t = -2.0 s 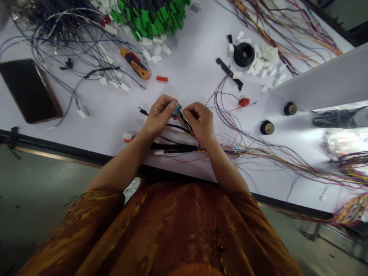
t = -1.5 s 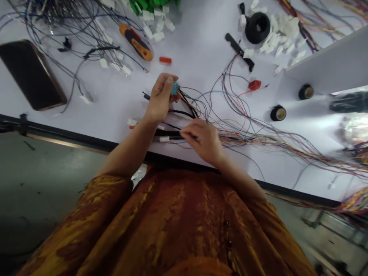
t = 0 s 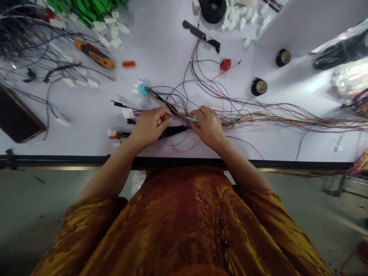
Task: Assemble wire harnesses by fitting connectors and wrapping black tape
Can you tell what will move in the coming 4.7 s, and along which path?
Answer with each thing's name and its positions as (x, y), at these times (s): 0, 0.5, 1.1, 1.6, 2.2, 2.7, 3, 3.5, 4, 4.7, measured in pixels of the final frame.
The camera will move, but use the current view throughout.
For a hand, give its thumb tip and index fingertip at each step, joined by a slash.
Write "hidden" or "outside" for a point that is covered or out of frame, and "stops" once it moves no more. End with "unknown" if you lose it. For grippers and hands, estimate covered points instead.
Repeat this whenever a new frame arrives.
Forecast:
left hand: (170, 120)/(173, 119) (176, 119)/(174, 122) (176, 119)/(177, 122) (168, 116)/(169, 113) (166, 111)/(167, 109) (168, 111)/(171, 108) (166, 108)/(167, 108) (168, 107)/(169, 107) (167, 106)/(168, 106) (146, 102)/(156, 111)
right hand: (193, 122)/(190, 115) (190, 118)/(189, 120) (190, 120)/(188, 121) (182, 120)/(181, 121) (173, 112)/(175, 113) (169, 123)/(166, 126) (176, 130)/(173, 131) (182, 119)/(187, 117) (181, 122)/(181, 121) (168, 116)/(168, 119)

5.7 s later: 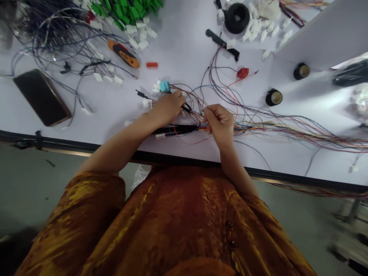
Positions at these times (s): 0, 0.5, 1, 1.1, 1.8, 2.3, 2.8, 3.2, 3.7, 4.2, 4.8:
left hand: (180, 108)/(183, 107) (183, 106)/(180, 111) (182, 112)/(185, 109) (183, 111)/(185, 108) (179, 105)/(185, 98) (181, 114)/(182, 116) (169, 88)/(174, 97) (167, 89)/(173, 99) (170, 89)/(174, 100) (175, 93)/(174, 103) (163, 87)/(164, 99)
right hand: (205, 110)/(204, 115) (191, 116)/(189, 119) (187, 116)/(187, 117) (187, 115)/(186, 117) (187, 95)/(188, 100) (237, 74)/(227, 87) (186, 105)/(187, 109) (183, 107)/(184, 113) (182, 107)/(184, 114) (180, 105)/(185, 115) (184, 86)/(186, 88)

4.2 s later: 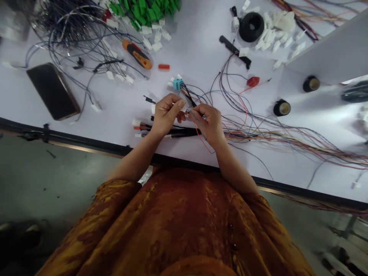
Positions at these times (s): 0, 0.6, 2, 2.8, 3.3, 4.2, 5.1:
multicolored wire harness with blue connector: (203, 131) (206, 130) (208, 132) (209, 138) stops
left hand: (186, 98)/(183, 106) (176, 91)/(174, 102) (197, 68)/(186, 72) (210, 98)/(205, 108) (204, 98)/(205, 105) stops
right hand: (191, 109)/(193, 120) (196, 92)/(197, 93) (193, 106)/(192, 115) (204, 92)/(200, 85) (184, 73)/(183, 78) (176, 56)/(184, 68) (177, 60)/(185, 70)

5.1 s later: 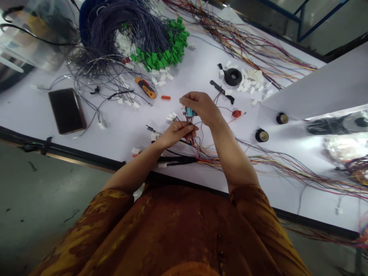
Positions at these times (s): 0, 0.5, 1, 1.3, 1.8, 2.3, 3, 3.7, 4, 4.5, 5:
left hand: (197, 126)/(197, 131) (194, 125)/(195, 130) (192, 126)/(191, 128) (184, 120)/(182, 126) (184, 121)/(181, 127) (187, 124)/(181, 134) (184, 125)/(182, 132) (184, 127)/(180, 129) stops
right hand: (177, 98)/(182, 104) (189, 104)/(187, 109) (190, 133)/(188, 136) (188, 136)/(187, 138) (185, 130)/(183, 133) (168, 109)/(169, 111) (199, 101)/(198, 101) (239, 110)/(240, 106) (221, 89)/(225, 96) (216, 104)/(214, 105) (224, 107)/(223, 107)

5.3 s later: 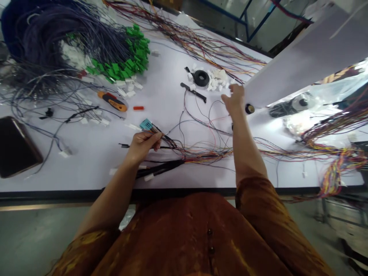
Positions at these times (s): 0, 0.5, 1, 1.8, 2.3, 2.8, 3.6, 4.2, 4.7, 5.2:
multicolored wire harness with blue connector: (185, 159) (184, 158) (181, 160) (180, 160) (180, 161) stops
right hand: (223, 96)/(226, 89) (182, 94)/(178, 95) (164, 134)/(164, 135) (148, 120)/(152, 121) (149, 117)/(151, 116) (143, 129)/(143, 122) (149, 130)/(142, 115) (136, 132)/(137, 128) (138, 129)/(141, 127) (136, 126)/(141, 125)

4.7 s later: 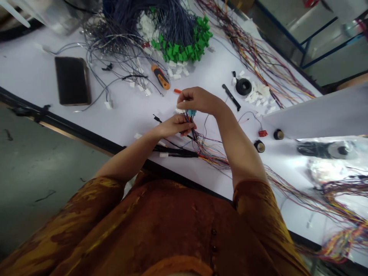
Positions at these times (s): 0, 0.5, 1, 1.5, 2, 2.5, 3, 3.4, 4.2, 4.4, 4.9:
multicolored wire harness with blue connector: (199, 153) (198, 153) (198, 153) (198, 153) (201, 156) (199, 156) (201, 157) (200, 156) (195, 157) (196, 158) (205, 160)
small black tape roll: (259, 146) (259, 146) (259, 146) (259, 146) (259, 146) (259, 146) (259, 148) (199, 128) (180, 136) (180, 135) (201, 133)
left hand: (196, 127)/(195, 130) (198, 127)/(194, 131) (196, 126)/(194, 131) (197, 127)/(193, 132) (197, 128)/(193, 132) (185, 125)/(182, 126) (184, 125)/(180, 125) (184, 126)/(181, 125) (191, 124)/(186, 128) (191, 125)/(186, 128) (194, 132)/(190, 132)
right hand: (177, 108)/(180, 108) (176, 105)/(180, 106) (176, 105)/(180, 106) (195, 106)/(194, 106) (195, 132)/(191, 137) (193, 141)/(190, 139) (266, 144)/(268, 148) (203, 124)/(206, 124) (180, 147)/(180, 139) (183, 150)/(179, 146) (204, 129)/(202, 126)

